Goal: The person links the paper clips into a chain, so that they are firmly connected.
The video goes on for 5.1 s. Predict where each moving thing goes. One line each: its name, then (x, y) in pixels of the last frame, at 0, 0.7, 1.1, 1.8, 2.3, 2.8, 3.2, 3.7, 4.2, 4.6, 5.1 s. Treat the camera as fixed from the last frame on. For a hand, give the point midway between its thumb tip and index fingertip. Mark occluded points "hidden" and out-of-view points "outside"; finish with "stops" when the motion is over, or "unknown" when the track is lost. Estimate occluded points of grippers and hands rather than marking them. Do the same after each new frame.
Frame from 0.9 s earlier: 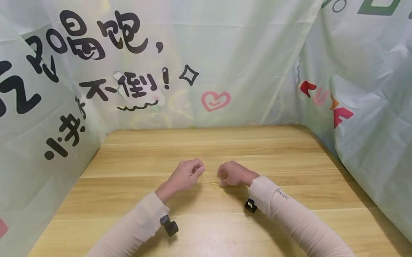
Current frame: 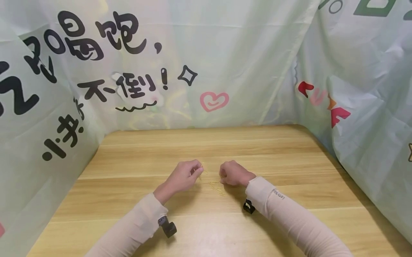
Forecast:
yellow paper clip: hidden hidden (219, 178) (217, 173) (216, 169) (212, 168) (210, 167) stops
right hand: (225, 181) (226, 182) (224, 176) (219, 172) (217, 170) (214, 170) (211, 170) stops

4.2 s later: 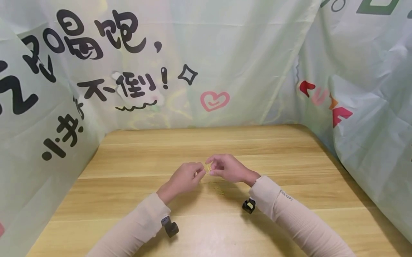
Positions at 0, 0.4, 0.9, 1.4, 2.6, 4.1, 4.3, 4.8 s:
right hand: (210, 170) (211, 169) (210, 168) (212, 167) (213, 163) (215, 161) (216, 165) (221, 176)

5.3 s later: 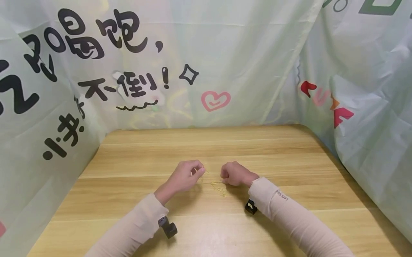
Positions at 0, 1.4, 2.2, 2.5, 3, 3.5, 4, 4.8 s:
yellow paper clip: hidden (219, 170) (217, 165) (215, 169) (213, 166) (213, 165) (212, 165) (210, 165)
right hand: (226, 181) (220, 169) (219, 168) (219, 170) (217, 165) (216, 162) (214, 163) (213, 166)

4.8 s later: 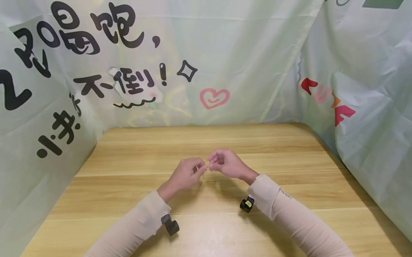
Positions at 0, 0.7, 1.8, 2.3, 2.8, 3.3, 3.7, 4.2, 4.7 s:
yellow paper clip chain: (204, 172) (203, 171) (203, 169) (204, 162) (202, 171) (193, 179) (186, 181) stops
left hand: (209, 170) (208, 169) (208, 170) (212, 164) (210, 167) (198, 172) (191, 180) stops
right hand: (212, 165) (212, 163) (213, 161) (210, 157) (210, 156) (214, 165) (215, 180) (218, 184) (219, 185)

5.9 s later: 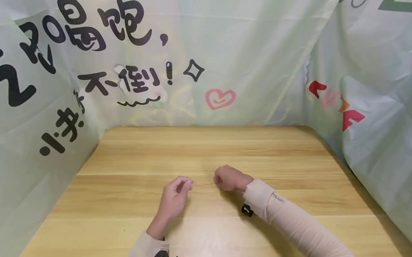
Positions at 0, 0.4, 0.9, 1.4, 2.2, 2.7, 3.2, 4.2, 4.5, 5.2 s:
yellow paper clip: hidden hidden (217, 181) (216, 178) (212, 173) (210, 170) (210, 170) (207, 169) (205, 169) (200, 172)
right hand: (226, 185) (228, 184) (230, 182) (220, 177) (216, 173) (212, 169) (211, 170) (209, 171) (206, 171) (202, 175)

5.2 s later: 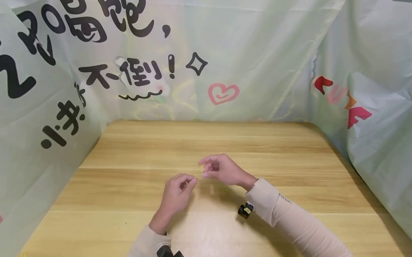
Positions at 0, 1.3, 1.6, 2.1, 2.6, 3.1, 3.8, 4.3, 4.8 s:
yellow paper clip chain: (196, 180) (196, 179) (196, 179) (196, 179) (198, 183) (198, 183) (198, 190) stops
right hand: (204, 171) (201, 176) (201, 177) (203, 179) (207, 168) (202, 174) (209, 175) (222, 189) (225, 191)

